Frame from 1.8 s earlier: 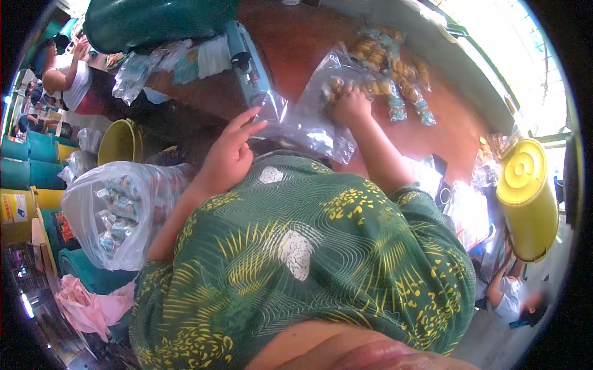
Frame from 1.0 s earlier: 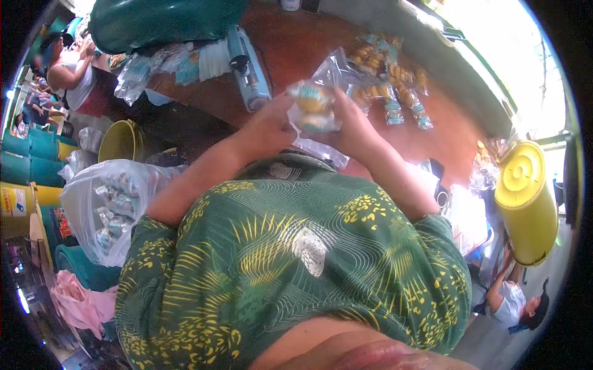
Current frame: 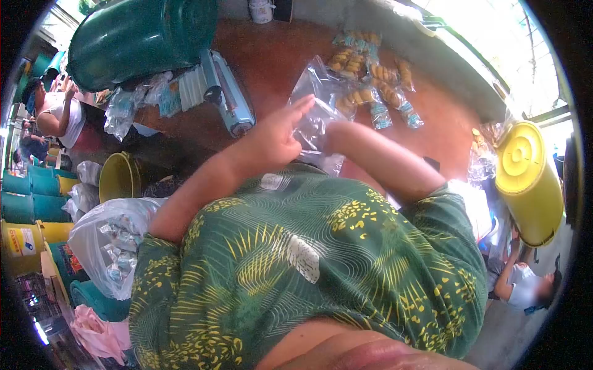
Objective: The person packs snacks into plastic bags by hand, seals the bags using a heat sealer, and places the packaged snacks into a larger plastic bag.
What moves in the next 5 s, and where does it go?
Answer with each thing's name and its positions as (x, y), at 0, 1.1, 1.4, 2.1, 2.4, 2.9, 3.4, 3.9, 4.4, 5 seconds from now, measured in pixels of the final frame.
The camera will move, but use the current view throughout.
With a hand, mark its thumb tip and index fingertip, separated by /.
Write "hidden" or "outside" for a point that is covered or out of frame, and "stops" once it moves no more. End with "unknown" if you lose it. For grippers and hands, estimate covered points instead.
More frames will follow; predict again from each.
clear plastic packing bag: (313, 131) (297, 116) (292, 134) (281, 139) (282, 141) (283, 137) (295, 126) (296, 128) (293, 132) (285, 148)
pair of snack packets: hidden (294, 125) (292, 137) (280, 142) (281, 145) hidden hidden hidden hidden hidden
small snack packet: (359, 97) (345, 103) (342, 124) (322, 125) (323, 129) (285, 130) hidden hidden hidden hidden
small snack packet: (379, 111) (379, 111) (375, 101) (331, 134) (332, 132) (289, 137) hidden hidden hidden hidden
small snack packet: hidden hidden (384, 91) (384, 91) (384, 91) (384, 91) (382, 93) (364, 113) (343, 111) (277, 117)
small snack packet: (406, 109) (406, 109) (406, 109) (406, 109) (406, 109) (406, 109) (406, 109) (406, 115) (353, 111) (281, 131)
left hand: (291, 141)/(313, 99) (266, 125)/(288, 78) (253, 140)/(275, 95) (247, 146)/(263, 107) (255, 149)/(266, 107) (266, 150)/(279, 112) (256, 145)/(262, 99) (261, 145)/(270, 103) (265, 150)/(271, 106) (270, 138)/(277, 94)
right hand: (297, 143)/(286, 130) (340, 121)/(337, 111) (371, 107)/(383, 104) (333, 139)/(334, 120) (337, 138)/(340, 122) (295, 146)/(285, 123) (377, 96)/(382, 84) (401, 109)/(408, 116) (352, 122)/(359, 102) (291, 131)/(281, 109)

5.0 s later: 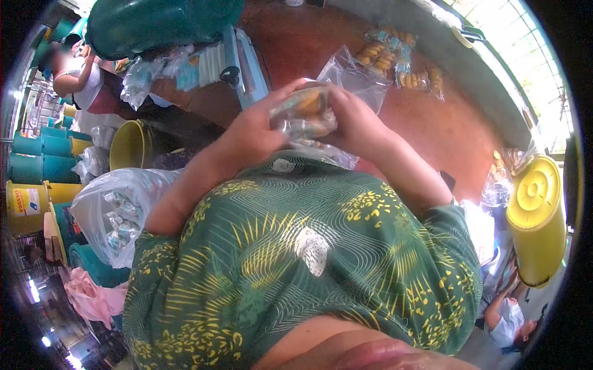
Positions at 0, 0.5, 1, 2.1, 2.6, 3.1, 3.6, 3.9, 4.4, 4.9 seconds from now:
clear plastic packing bag: (306, 139) (307, 116) (328, 119) (324, 115) (327, 111) (312, 128) (301, 119) (335, 130) (325, 130) (319, 129)
small snack packet: (371, 53) (371, 53) (371, 53) (371, 53) (371, 53) (371, 53) (371, 53) (377, 51) (367, 73) (367, 73)
small snack packet: (384, 61) (384, 61) (384, 61) (384, 61) (384, 61) (384, 61) (384, 61) (392, 55) (389, 95) (391, 75)
left hand: (291, 126)/(305, 80) (303, 79)/(303, 48) (309, 121)/(312, 91) (302, 109)/(300, 87) (306, 114)/(304, 93) (342, 102)/(341, 94) (269, 100)/(299, 75) (301, 121)/(338, 84) (272, 140)/(296, 97) (269, 144)/(287, 101)
right hand: (315, 122)/(307, 97) (323, 122)/(310, 104) (332, 120)/(329, 104) (334, 107)/(336, 105) (340, 105)/(343, 96) (324, 112)/(322, 88) (376, 75)/(356, 56) (365, 56)/(377, 40) (387, 122)/(381, 107) (391, 78)/(396, 76)

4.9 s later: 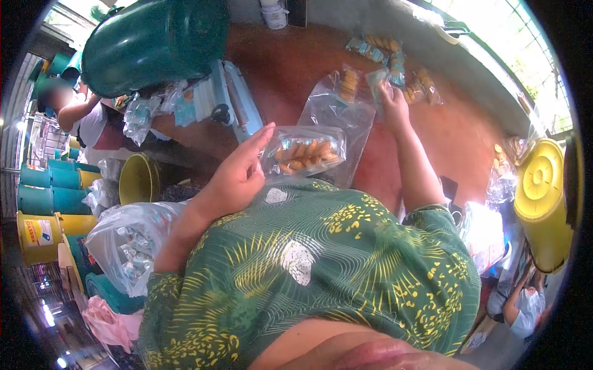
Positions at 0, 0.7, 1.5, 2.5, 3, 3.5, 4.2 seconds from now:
clear plastic packing bag: (304, 153) (308, 149) (319, 166) (313, 127) (311, 136) (300, 161) (319, 136)
small snack packet: (348, 85) (329, 101) (326, 160) hidden hidden hidden hidden
small snack packet: (378, 85) (350, 97) (324, 165) hidden hidden hidden hidden
small snack packet: (412, 94) (412, 94) (412, 94) (418, 85) (398, 116) (294, 112) hidden
small snack packet: (428, 86) (428, 86) (428, 86) (428, 90) (406, 130) (304, 126) hidden
left hand: (258, 172)/(270, 131) (271, 167)/(279, 121) (289, 152)/(300, 107) (267, 148)/(274, 99) (269, 152)/(289, 118) (289, 152)/(293, 111) (336, 88)/(334, 64)
right hand: (377, 89)/(384, 86) (339, 104)/(341, 89) (331, 152)/(316, 142) (422, 85)/(432, 84) (396, 127)/(409, 108) (309, 137)/(307, 95) (340, 137)/(332, 115)

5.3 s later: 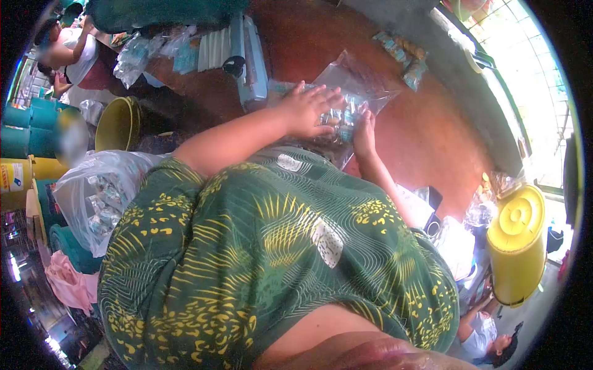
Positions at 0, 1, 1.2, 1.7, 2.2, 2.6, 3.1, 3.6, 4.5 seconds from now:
clear plastic packing bag: (329, 116) (305, 134) (305, 127) (308, 123) (312, 125) (310, 126) (311, 131) (319, 125) (279, 109)
left hand: (329, 130)/(340, 95) (278, 156)/(289, 128) (267, 142)/(263, 132) (267, 141)/(262, 131) (272, 140)/(260, 130) (275, 117)/(272, 110) (271, 126)/(275, 125) (271, 105)/(283, 110) (222, 111)/(237, 89)
right hand: (357, 112)/(367, 105) (324, 169)/(309, 152) (349, 153)/(343, 136) (359, 139)/(358, 126) (364, 126)/(363, 117) (345, 129)/(348, 113) (334, 141)/(335, 133) (367, 118)/(365, 114) (295, 58)/(307, 46)

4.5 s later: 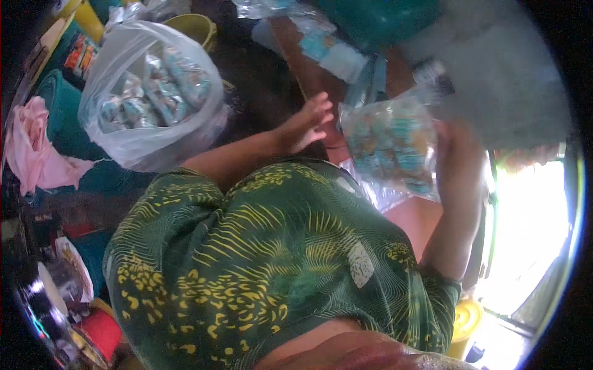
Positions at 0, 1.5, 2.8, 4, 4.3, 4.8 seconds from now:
clear plastic packing bag: (391, 146) (353, 81) (349, 77) (74, 105) (77, 109) (159, 164)
large translucent plastic bag: (153, 94) (153, 94) (153, 94) (153, 94) (134, 142) (159, 184)
blue heat sealer: (369, 83) (384, 105) (371, 112) hidden hidden hidden
left hand: (320, 107)/(326, 97) (337, 53)/(335, 60) (344, 65)/(332, 57) (97, 182)/(95, 172) (92, 170)/(90, 164) (98, 203)/(95, 195)
right hand: (432, 128)/(437, 125) (411, 86)/(414, 77) (376, 110)/(378, 98) (87, 93)/(94, 46) (79, 89)/(97, 55) (181, 152)/(158, 125)

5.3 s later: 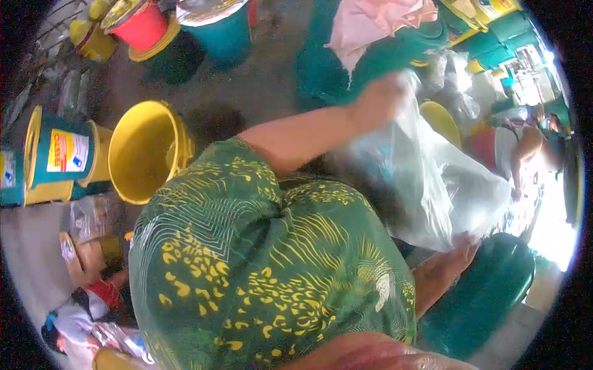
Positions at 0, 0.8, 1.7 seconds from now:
large translucent plastic bag: (431, 180) (272, 95) (300, 137)
left hand: (397, 104)/(402, 96) (206, 55)/(214, 55) (260, 108)/(259, 104)
right hand: (460, 241)/(468, 230) (343, 107)/(345, 106) (348, 160)/(348, 161)

